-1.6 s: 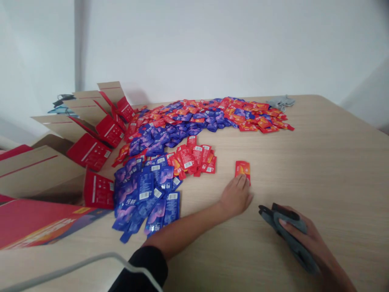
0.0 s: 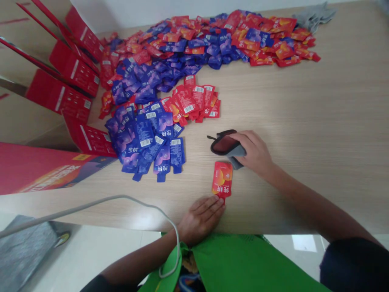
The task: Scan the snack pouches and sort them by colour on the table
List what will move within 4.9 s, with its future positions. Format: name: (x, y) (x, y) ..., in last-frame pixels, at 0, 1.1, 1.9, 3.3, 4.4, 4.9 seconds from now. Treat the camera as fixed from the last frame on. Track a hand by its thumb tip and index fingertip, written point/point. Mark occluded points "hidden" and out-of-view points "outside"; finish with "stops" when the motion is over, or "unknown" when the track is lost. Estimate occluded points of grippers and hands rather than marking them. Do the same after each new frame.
dark sunglasses with grey cloth: (229, 147) (222, 161) (225, 149) (268, 153) (210, 201) (215, 151)
red snack pouch: (222, 179) (221, 181) (221, 179) (228, 176) (214, 176) (213, 184)
left hand: (217, 217)/(226, 208) (217, 216)/(226, 208) (218, 217)/(227, 208) (239, 198)/(246, 194) (207, 217)/(216, 209) (206, 216)/(215, 207)
right hand: (230, 154)/(224, 142) (223, 164)/(215, 156) (226, 153)/(219, 144) (264, 151)/(267, 140) (212, 201)/(202, 197) (218, 155)/(210, 144)

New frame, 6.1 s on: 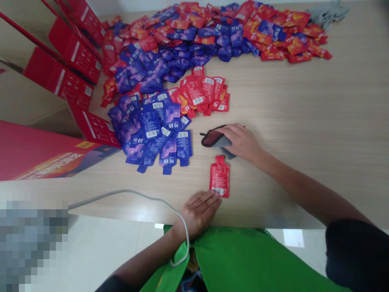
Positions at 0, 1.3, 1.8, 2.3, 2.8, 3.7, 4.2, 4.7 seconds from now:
dark sunglasses with grey cloth: (220, 140) (219, 150) (270, 158) (271, 162) (267, 163) (238, 137) (227, 153) (217, 180)
red snack pouch: (219, 178) (219, 178) (220, 177) (220, 177) (229, 168) (227, 168) (225, 170) (227, 161)
left hand: (213, 208)/(223, 202) (213, 208)/(223, 201) (227, 166)/(218, 155) (234, 171)/(233, 164) (220, 199)/(227, 191) (223, 205)/(229, 197) (220, 203)/(228, 198) (220, 202)/(226, 200)
right hand: (223, 143)/(215, 132) (221, 153)/(214, 143) (266, 155)/(269, 144) (267, 160)/(271, 149) (263, 162)/(265, 150) (241, 142)/(237, 128) (231, 155)/(223, 145) (218, 182)/(209, 176)

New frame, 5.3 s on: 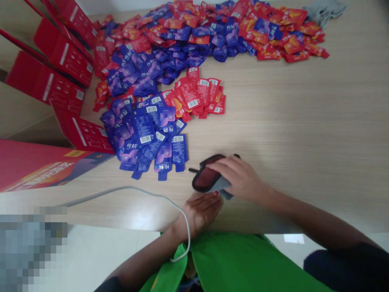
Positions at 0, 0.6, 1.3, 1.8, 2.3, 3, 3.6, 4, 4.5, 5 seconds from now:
dark sunglasses with grey cloth: (213, 177) (255, 139) (258, 150) (258, 151) (256, 151) (255, 152) (254, 152) (260, 158) (257, 154) (255, 153)
red snack pouch: (224, 170) (225, 175) (221, 172) (151, 136) (169, 113) (185, 94) (193, 89) stops
left hand: (217, 209)/(224, 204) (220, 198)/(221, 189) (223, 189)/(216, 172) (155, 142)/(153, 143) unknown
right hand: (220, 178)/(209, 167) (253, 140)/(255, 126) (256, 148)/(257, 137) (256, 149)/(256, 139) (254, 149)/(254, 139) (253, 151)/(252, 140) (252, 151)/(250, 141) (254, 157)/(248, 148) (253, 158)/(247, 151) (252, 160)/(245, 152)

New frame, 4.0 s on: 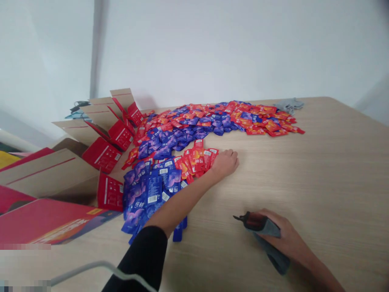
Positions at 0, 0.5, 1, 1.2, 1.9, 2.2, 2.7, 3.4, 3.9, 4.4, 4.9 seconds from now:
dark sunglasses with grey cloth: (264, 233) (261, 226) (259, 226) (259, 224) (300, 252) (299, 248) (240, 261) (233, 272) (242, 207) (237, 219) (237, 272)
blue snack pouch: hidden (223, 129) (222, 130) (223, 131) (243, 235) (241, 256) (245, 249) (238, 245) (240, 251) (240, 252) (239, 246)
left hand: (237, 159)/(234, 158) (230, 139)/(226, 131) (229, 136)/(224, 130) (233, 140)/(229, 135) (256, 271)/(248, 233) outside/(243, 256) outside outside outside outside outside
right hand: (257, 231)/(250, 218) (256, 233)/(250, 221) (256, 234)/(248, 221) (255, 232)/(248, 221) (295, 250)/(279, 228) (290, 242)/(278, 223) (248, 260)/(236, 246) (242, 265)/(229, 251) (245, 214)/(236, 199) (238, 223)/(230, 210) (243, 271)/(231, 258)

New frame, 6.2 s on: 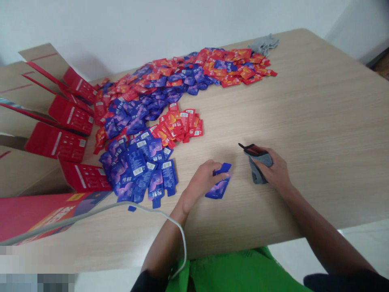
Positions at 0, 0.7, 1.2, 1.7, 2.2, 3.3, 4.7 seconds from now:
dark sunglasses with grey cloth: (258, 161) (244, 165) (219, 167) (212, 201) (222, 153) (246, 155) (246, 156)
blue snack pouch: (219, 183) (220, 184) (218, 187) (219, 182) (218, 185) (221, 188) (135, 159)
left hand: (228, 176)/(223, 178) (222, 226)/(223, 213) (222, 225)/(224, 214) (221, 225)/(223, 217) (221, 223)/(224, 215) (230, 206)/(214, 183) (142, 161)/(126, 153)
right hand: (253, 159)/(255, 148) (243, 169)/(240, 156) (221, 171)/(214, 161) (215, 200)/(207, 194) (224, 158)/(217, 147) (243, 154)/(244, 143) (242, 155)/(243, 145)

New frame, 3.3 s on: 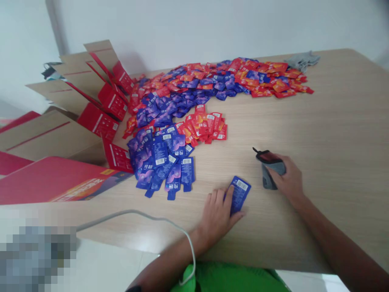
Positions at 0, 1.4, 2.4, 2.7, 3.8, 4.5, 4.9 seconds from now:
dark sunglasses with grey cloth: (270, 166) (270, 168) (270, 169) (270, 170) (265, 165) (282, 176) (294, 182)
blue snack pouch: (238, 195) (160, 149) (175, 147) stops
blue snack pouch: hidden hidden hidden hidden (220, 91) (244, 129) (246, 189)
left hand: (246, 215)/(232, 188) (166, 152)/(154, 142) (179, 178)/(178, 172) (190, 184)/(189, 179) (228, 99)/(223, 94) (246, 141)/(244, 139) (245, 215)/(244, 190)
right hand: (268, 165)/(271, 154) (267, 166)/(269, 156) (266, 167)/(267, 158) (266, 167)/(266, 157) (262, 168)/(259, 160) (274, 172)/(269, 164) (284, 182)/(275, 172)

